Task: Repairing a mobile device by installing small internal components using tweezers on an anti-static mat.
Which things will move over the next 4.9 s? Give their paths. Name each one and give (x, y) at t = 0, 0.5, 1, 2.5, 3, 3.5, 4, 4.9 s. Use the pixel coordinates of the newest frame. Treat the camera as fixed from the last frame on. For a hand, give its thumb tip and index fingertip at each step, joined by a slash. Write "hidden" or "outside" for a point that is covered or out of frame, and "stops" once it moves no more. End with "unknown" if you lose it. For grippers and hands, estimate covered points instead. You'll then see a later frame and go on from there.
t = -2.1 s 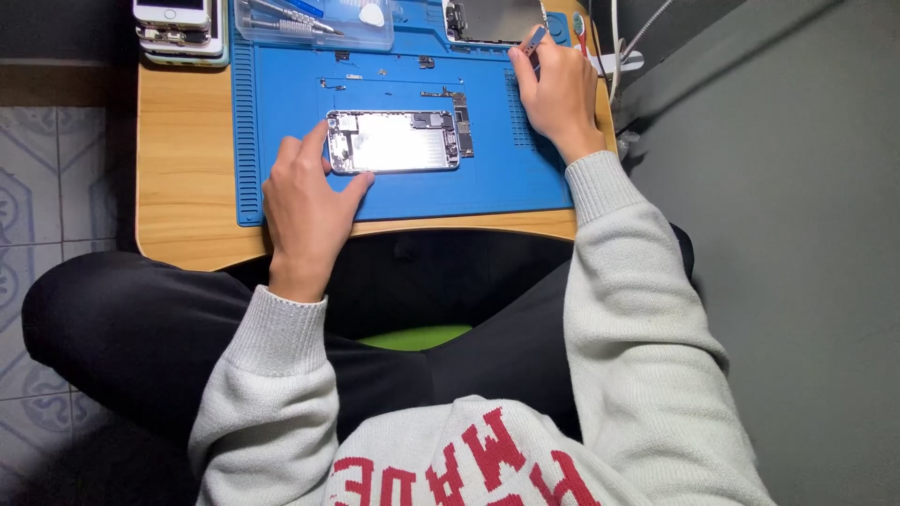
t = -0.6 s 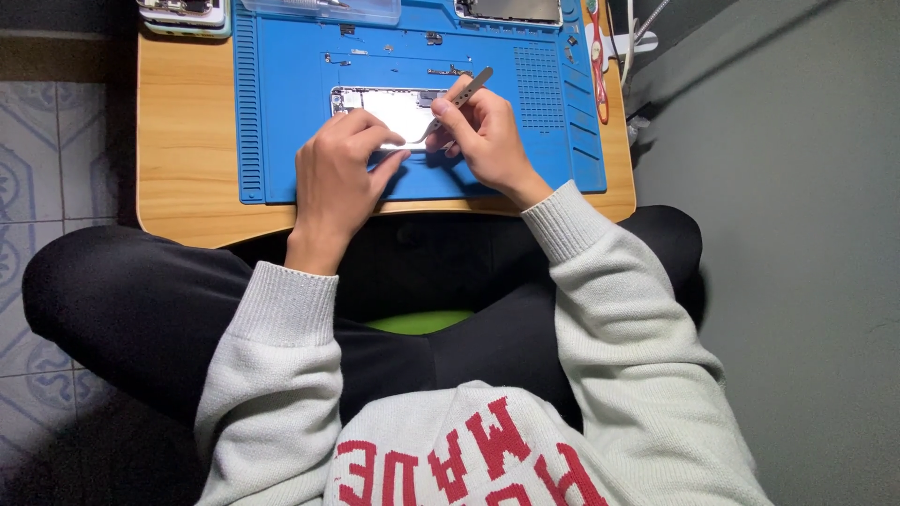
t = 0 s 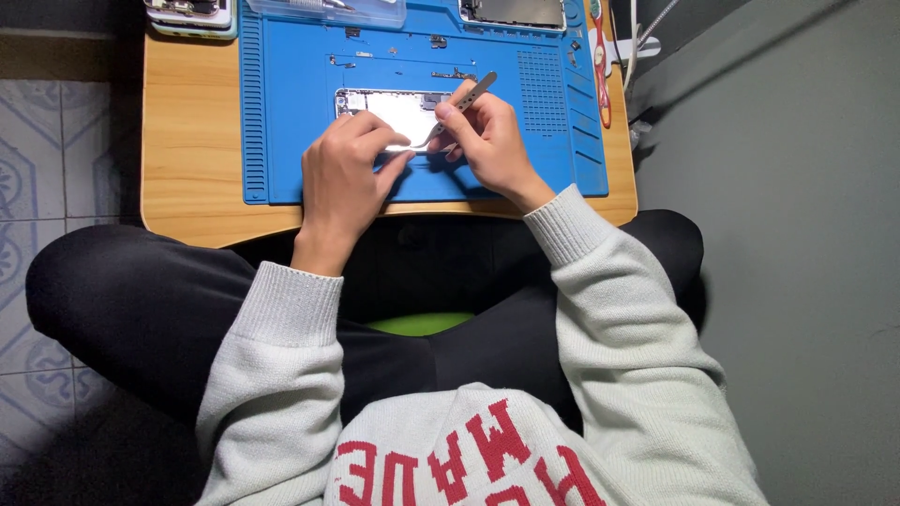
curved metal tweezers: (460, 107) (460, 109) (464, 105) (408, 121) (403, 124) (403, 124) (402, 125) (406, 133)
left hand: (411, 153)/(404, 147) (409, 153)/(405, 152) (387, 160)/(352, 87) (339, 150)/(350, 84) (339, 151)/(347, 84) (336, 151)/(346, 84) (339, 150)/(346, 85) (344, 152)/(348, 83)
right hand: (439, 107)/(443, 118) (440, 107)/(443, 119) (446, 101)/(441, 117) (378, 122)/(379, 133) (377, 124)/(378, 133) (380, 122)/(383, 133) (377, 124)/(379, 133) (382, 132)/(386, 140)

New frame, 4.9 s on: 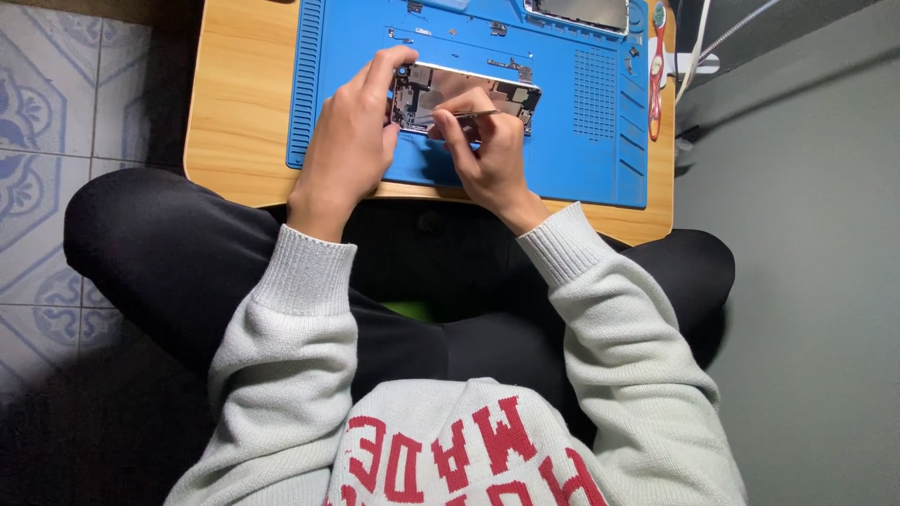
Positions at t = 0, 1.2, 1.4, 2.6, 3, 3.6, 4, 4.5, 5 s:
curved metal tweezers: (463, 117) (457, 127) (457, 128) hidden hidden hidden (608, 85) stops
blue precision screwdriver: hidden hidden hidden hidden hidden hidden outside outside (453, 94)
right hand: (439, 112)/(440, 120) (431, 122)/(430, 120) (432, 122)/(431, 119) (631, 58)/(628, 42) (614, 76)/(619, 57) outside outside outside (459, 76)/(467, 70)

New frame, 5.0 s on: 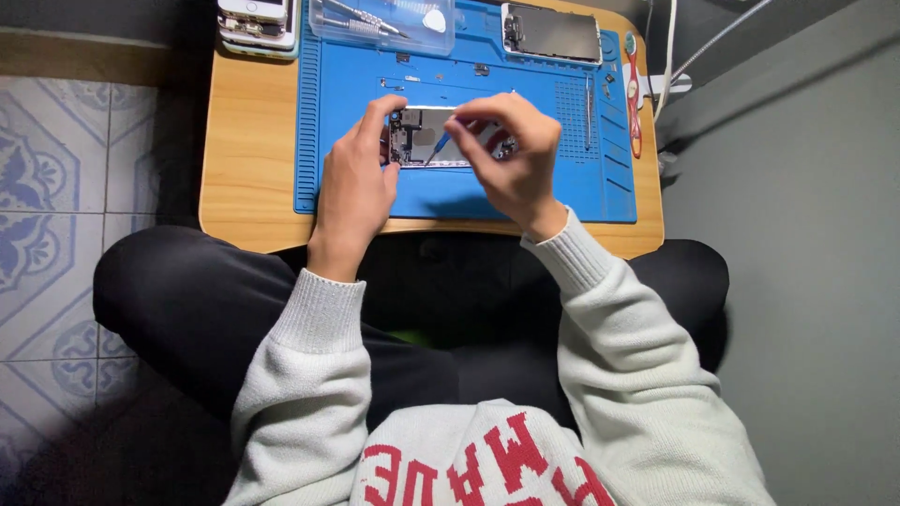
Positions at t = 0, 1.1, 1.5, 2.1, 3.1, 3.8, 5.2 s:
blue precision screwdriver: (444, 139) (428, 129) (425, 130) (423, 133) (411, 127) (415, 124) (417, 124)
right hand: (449, 122)/(456, 117) (415, 141)/(436, 113) (413, 143)/(435, 117) (411, 144)/(432, 118) (407, 133)/(411, 118) (410, 122)/(421, 118) (407, 126)/(422, 115)

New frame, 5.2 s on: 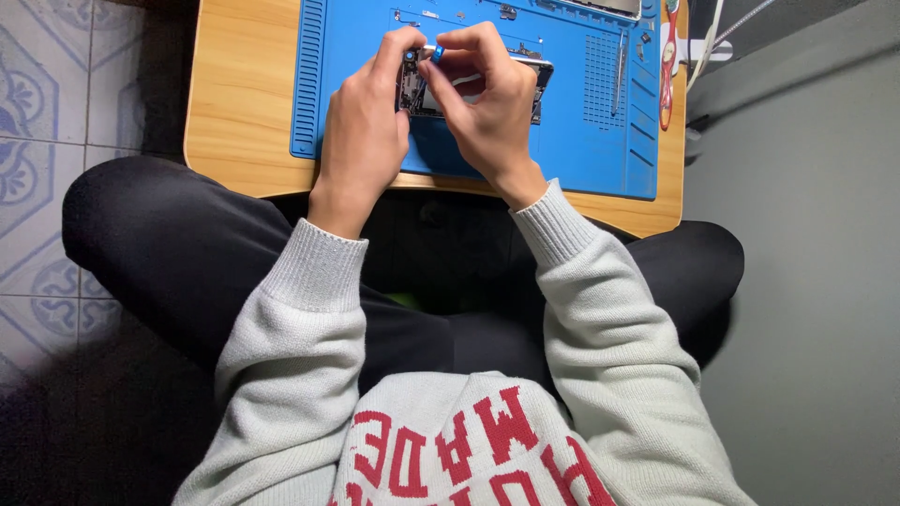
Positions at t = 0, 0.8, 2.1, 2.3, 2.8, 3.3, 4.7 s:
left hand: (392, 114)/(420, 45) (385, 111)/(419, 47) (393, 113)/(407, 50) (395, 112)/(408, 53) stops
right hand: (422, 61)/(441, 49) (414, 62)/(430, 49) (412, 46)/(421, 53) (409, 42)/(427, 53) (410, 46)/(421, 54) (402, 46)/(429, 58) (406, 53)/(418, 64)

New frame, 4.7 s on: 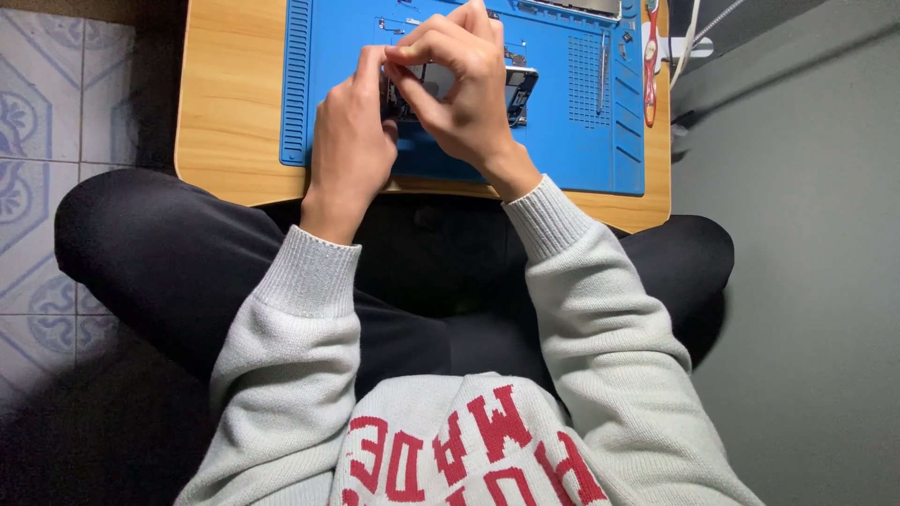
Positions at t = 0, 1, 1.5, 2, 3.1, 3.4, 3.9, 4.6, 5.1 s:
open silver phone housing: (457, 93) (458, 90) (457, 87) (476, 98) (491, 112) (490, 109) stops
left hand: (380, 121)/(389, 65) (382, 120)/(396, 48) (387, 101)/(399, 42) (406, 73)/(422, 35) (437, 93)/(437, 54) (434, 92)/(437, 51) (435, 90)/(435, 50) (432, 84)/(437, 44) (430, 81)/(431, 40)
right hand: (390, 61)/(402, 71) (394, 49)/(411, 58) (512, 13)/(503, 2) (498, 91)/(500, 70) (518, 91)/(499, 89) (520, 90)/(502, 86) (517, 89)/(499, 96) (521, 85)/(503, 80) (516, 89)/(500, 83)

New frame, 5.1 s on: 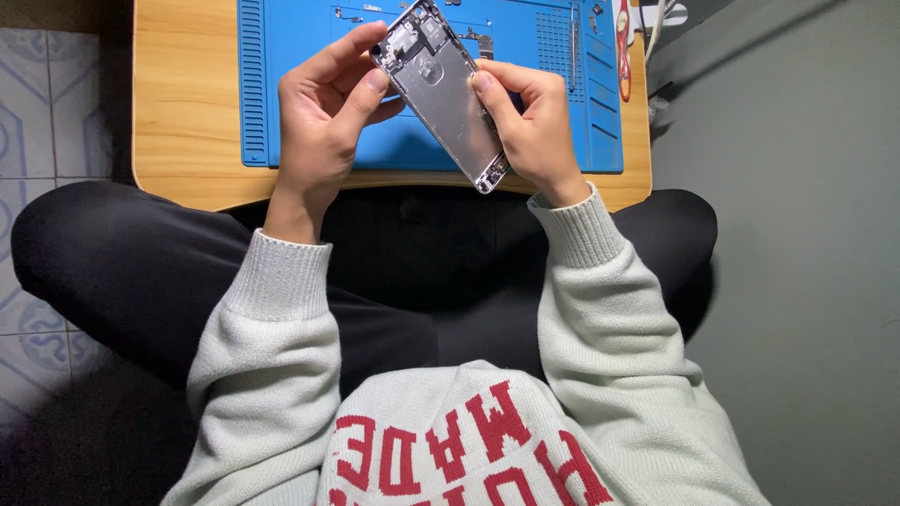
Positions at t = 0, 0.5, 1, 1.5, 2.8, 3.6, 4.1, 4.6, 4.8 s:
open silver phone housing: (446, 94) (443, 95) (431, 90) (415, 102) (426, 142) (425, 108) (433, 91) (431, 100) (430, 100)
blue precision screwdriver: hidden hidden hidden (481, 126) (508, 100) (491, 33) hidden hidden hidden
left hand: (385, 74)/(382, 30) (383, 75)/(383, 31) (380, 60)/(371, 24) (386, 79)/(365, 53) (430, 95)/(411, 56) (416, 63)/(408, 35) (419, 84)/(401, 43) (438, 95)/(422, 62) (438, 81)/(422, 50)
right hand: (476, 75)/(461, 70) (476, 76)/(464, 67) (472, 78)/(463, 77) (443, 102)/(455, 60) (463, 81)/(463, 85) (443, 38)/(445, 42) (445, 20)/(449, 18) (436, 33)/(443, 33) (455, 4)/(454, 11)

